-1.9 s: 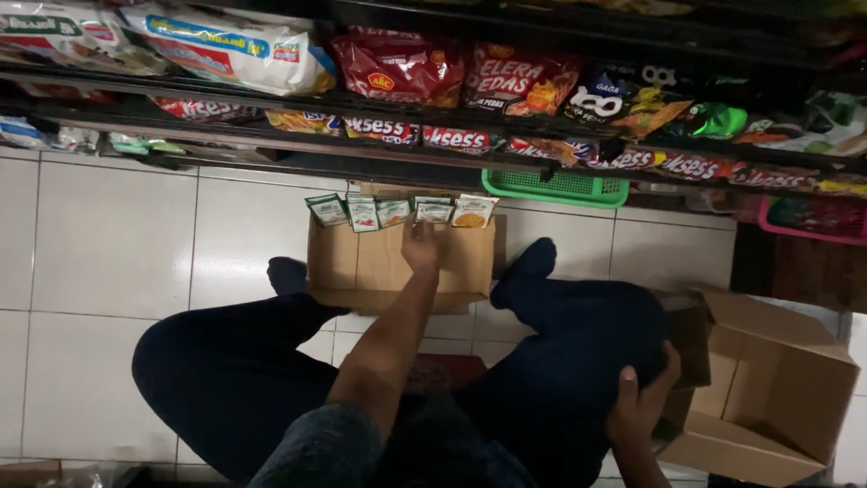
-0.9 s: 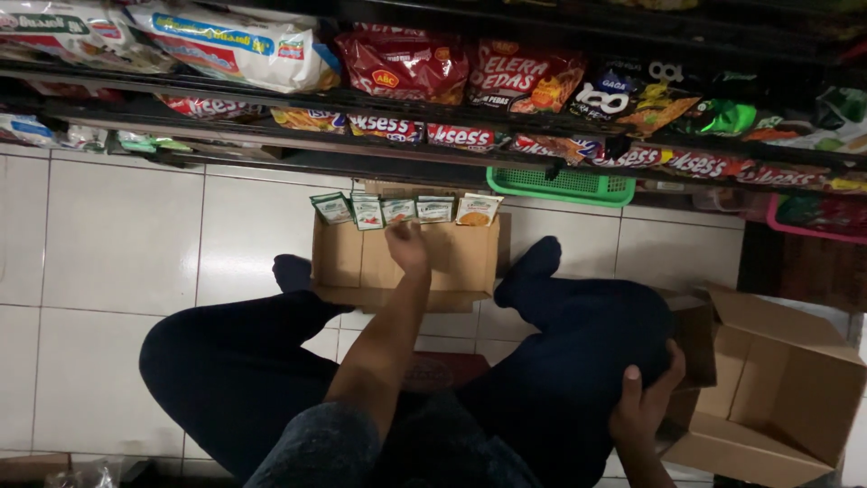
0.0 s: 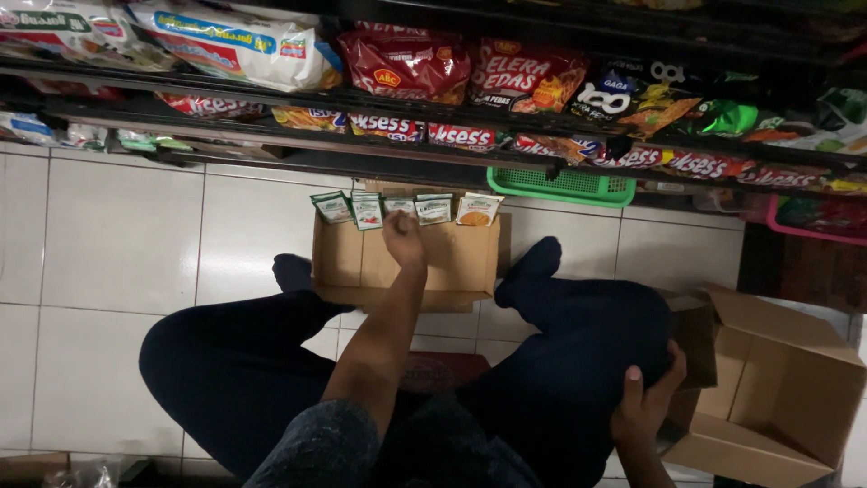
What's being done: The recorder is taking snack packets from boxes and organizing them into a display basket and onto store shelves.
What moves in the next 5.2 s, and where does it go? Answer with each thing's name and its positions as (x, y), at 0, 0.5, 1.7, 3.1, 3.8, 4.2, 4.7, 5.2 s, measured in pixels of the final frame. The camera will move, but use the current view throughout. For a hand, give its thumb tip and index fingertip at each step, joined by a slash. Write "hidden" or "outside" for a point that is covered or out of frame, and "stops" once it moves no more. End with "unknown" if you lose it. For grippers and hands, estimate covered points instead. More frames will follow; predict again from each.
left hand: (412, 214)/(401, 212) (386, 221)/(376, 222) (391, 227)/(381, 226) (674, 337)/(657, 313) stops
right hand: (632, 361)/(674, 342) (634, 362)/(673, 343) (619, 359)/(655, 334) (570, 333)/(572, 339) (601, 331)/(616, 340) (616, 330)/(631, 340) (628, 322)/(634, 335) (639, 332)/(644, 335)

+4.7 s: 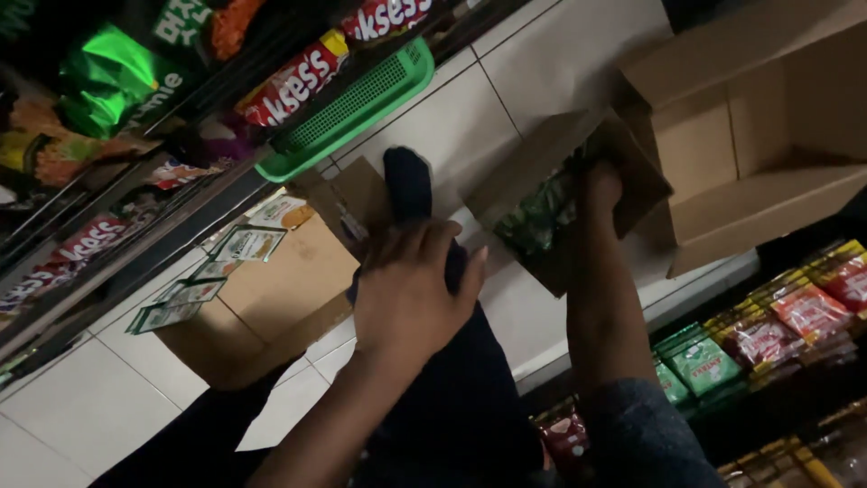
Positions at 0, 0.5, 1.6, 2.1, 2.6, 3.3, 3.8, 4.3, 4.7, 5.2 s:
bunch of green and white sachets: hidden (581, 159) (200, 332) (152, 360) (42, 375) (37, 378) (36, 385) (50, 384) (60, 380) (19, 378)
green and white sachet: hidden hidden hidden hidden hidden hidden hidden hidden outside (93, 418)
left hand: (480, 252)/(453, 230) (474, 255)/(447, 236) (274, 365)/(137, 284) (149, 396)/(159, 354) (65, 399)/(51, 372) (66, 402)/(60, 384) (59, 409)/(52, 385) (69, 413)/(57, 379) (92, 411)/(76, 382) (60, 397)/(28, 383)
right hand: (575, 166)/(592, 173) (589, 170)/(598, 168) (230, 375)/(230, 309) (168, 357)/(167, 312) (244, 310)/(232, 296) (200, 319)/(198, 298) (215, 350)/(200, 330) (196, 370)/(184, 362) (138, 321)/(141, 326) (225, 307)/(221, 302)

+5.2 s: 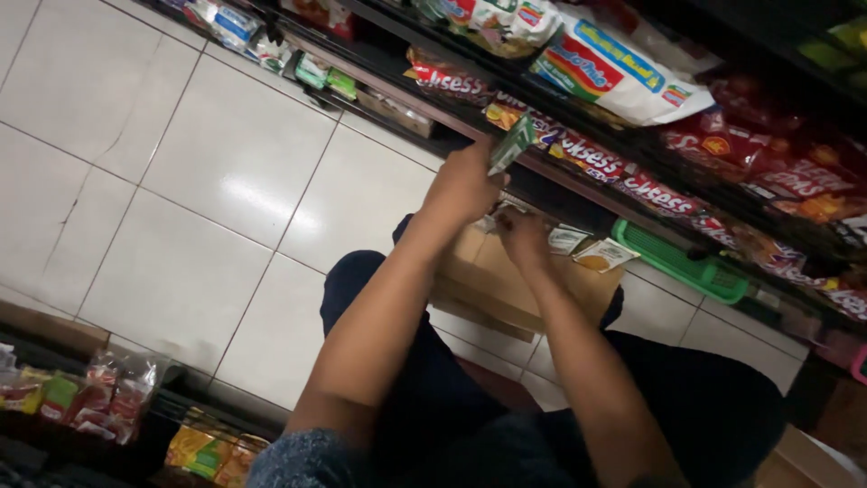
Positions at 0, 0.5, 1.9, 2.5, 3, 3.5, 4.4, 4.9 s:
bunch of green and white sachets: (512, 144) (513, 147) (507, 127) (520, 134) (520, 151) (525, 175) (531, 157) (521, 150)
green and white sachet: (499, 211) (515, 208) stops
green and white sachet: hidden hidden hidden hidden hidden (523, 217) (482, 228) (480, 224)
left hand: (506, 179)/(495, 145) (510, 181)/(497, 152) (510, 159)/(490, 128) (523, 169)/(505, 139) (514, 182)/(511, 152) (514, 215)/(509, 184) (518, 189)/(514, 155) (514, 197)/(505, 155)
right hand: (500, 220)/(501, 214) (486, 217)/(494, 201) (490, 224)/(492, 221) (475, 246)/(474, 230) (471, 252)/(465, 227) (546, 212)/(550, 204) (482, 219)/(489, 217) (523, 204)/(528, 196)

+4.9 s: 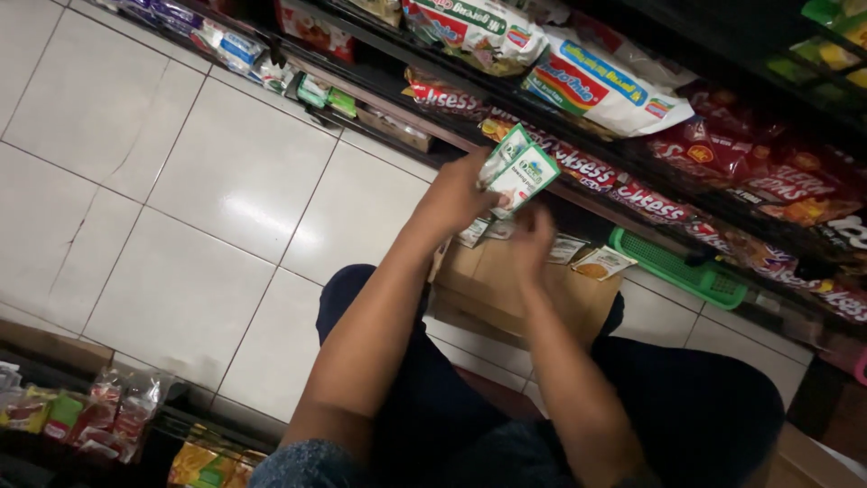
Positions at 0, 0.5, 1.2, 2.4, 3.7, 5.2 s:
bunch of green and white sachets: (509, 157) (506, 164) (505, 153) (540, 237) (479, 229) (438, 217)
green and white sachet: (523, 180) (508, 210) (471, 231) hidden hidden hidden
left hand: (504, 203)/(494, 163) (490, 205)/(488, 167) (489, 175)/(487, 159) (528, 237)/(535, 218) (486, 258)/(478, 251) (428, 291)/(430, 280)
right hand: (516, 211)/(520, 203) (531, 221)/(537, 207) (486, 226)/(485, 227) (557, 246)/(558, 229) (684, 302)/(685, 287) (771, 413)/(775, 378)

